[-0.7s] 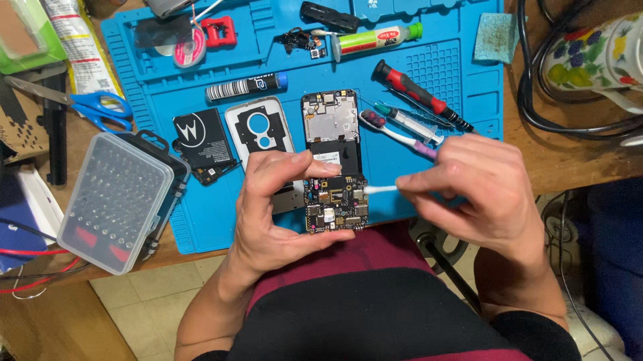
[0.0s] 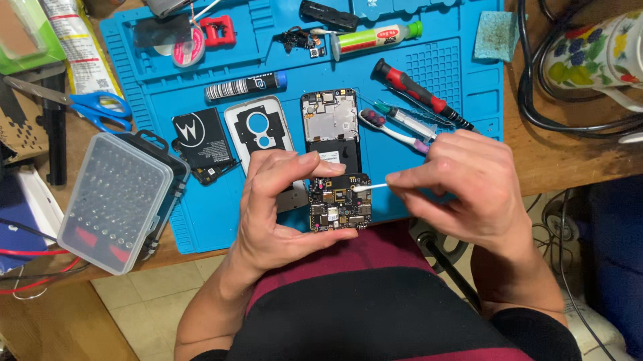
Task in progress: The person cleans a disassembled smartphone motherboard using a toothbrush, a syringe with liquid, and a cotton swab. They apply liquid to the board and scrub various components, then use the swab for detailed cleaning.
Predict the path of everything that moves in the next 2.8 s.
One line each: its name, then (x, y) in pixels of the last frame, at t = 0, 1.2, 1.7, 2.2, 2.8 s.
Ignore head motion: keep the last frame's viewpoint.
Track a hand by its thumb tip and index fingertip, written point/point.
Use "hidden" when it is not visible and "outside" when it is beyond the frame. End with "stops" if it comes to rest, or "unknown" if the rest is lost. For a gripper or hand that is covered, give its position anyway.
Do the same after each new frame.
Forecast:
white cotton swab: (373, 187) (378, 181) (393, 174) (374, 183) (335, 218)
right hand: (392, 184)/(394, 178) (396, 184)/(401, 178) (413, 175)/(420, 174) (389, 177)/(397, 173) (360, 220)/(357, 205)

